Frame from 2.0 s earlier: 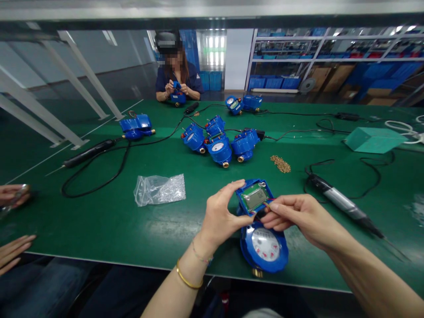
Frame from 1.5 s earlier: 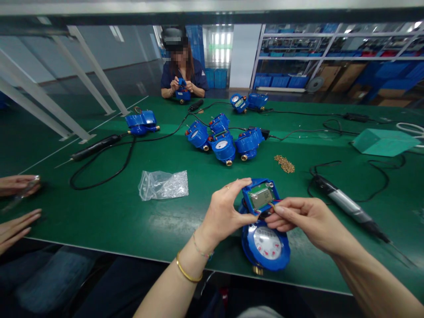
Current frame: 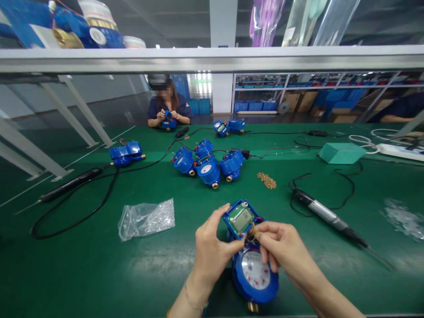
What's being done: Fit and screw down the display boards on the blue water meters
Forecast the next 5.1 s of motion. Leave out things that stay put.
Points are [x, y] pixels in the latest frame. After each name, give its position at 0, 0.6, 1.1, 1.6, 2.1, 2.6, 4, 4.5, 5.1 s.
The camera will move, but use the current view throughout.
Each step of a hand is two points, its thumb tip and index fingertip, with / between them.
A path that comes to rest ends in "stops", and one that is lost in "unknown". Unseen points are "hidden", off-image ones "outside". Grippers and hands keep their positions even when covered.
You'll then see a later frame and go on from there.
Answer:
left hand: [240, 234]/[233, 207] [239, 235]/[233, 208] [242, 236]/[232, 209] [244, 239]/[234, 211] [244, 240]/[233, 213] [245, 235]/[232, 218] [254, 225]/[239, 207] unknown
right hand: [251, 233]/[249, 241] [253, 230]/[255, 243] [253, 228]/[250, 239] [258, 234]/[253, 243] [256, 233]/[255, 245] [251, 233]/[252, 243] [241, 226]/[245, 238] unknown

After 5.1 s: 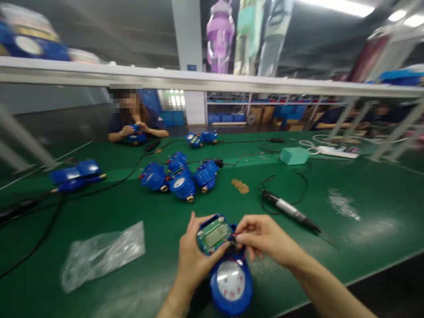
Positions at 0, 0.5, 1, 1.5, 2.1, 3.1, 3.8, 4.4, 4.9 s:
green LCD display board in blue holder: [215, 235] [215, 239] [214, 237] [213, 238] [217, 240] [219, 246] [220, 239] stops
left hand: [227, 243]/[216, 223] [230, 249]/[216, 223] [228, 247]/[214, 223] [228, 246]/[215, 226] [232, 256]/[218, 227] stops
right hand: [231, 242]/[235, 239] [227, 233]/[236, 240] [227, 233]/[233, 234] [223, 237]/[228, 241] [227, 251]/[224, 241] [234, 246]/[228, 255] [234, 246]/[228, 256] [234, 248]/[225, 253] [235, 247]/[229, 253]

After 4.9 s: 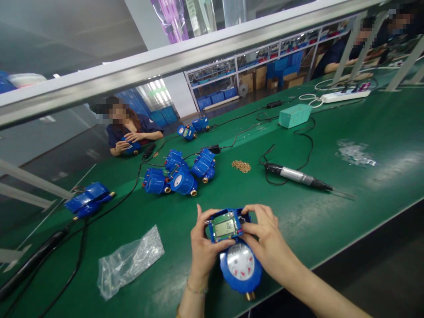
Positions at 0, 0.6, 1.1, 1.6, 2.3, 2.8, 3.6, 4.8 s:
green LCD display board in blue holder: [225, 227] [226, 222] [232, 223] [234, 225] [231, 227] [228, 229] [237, 228] [232, 235]
left hand: [236, 240]/[220, 213] [238, 235]/[223, 210] [244, 236]/[229, 213] [246, 239]/[230, 217] [244, 240]/[230, 218] [241, 240]/[226, 217] [238, 245]/[232, 215] [237, 260]/[228, 223]
right hand: [241, 230]/[236, 236] [238, 227]/[231, 232] [246, 229]/[237, 230] [250, 231]/[244, 223] [252, 234]/[244, 231] [246, 238]/[237, 228] [254, 232]/[248, 221] [230, 167]/[231, 163]

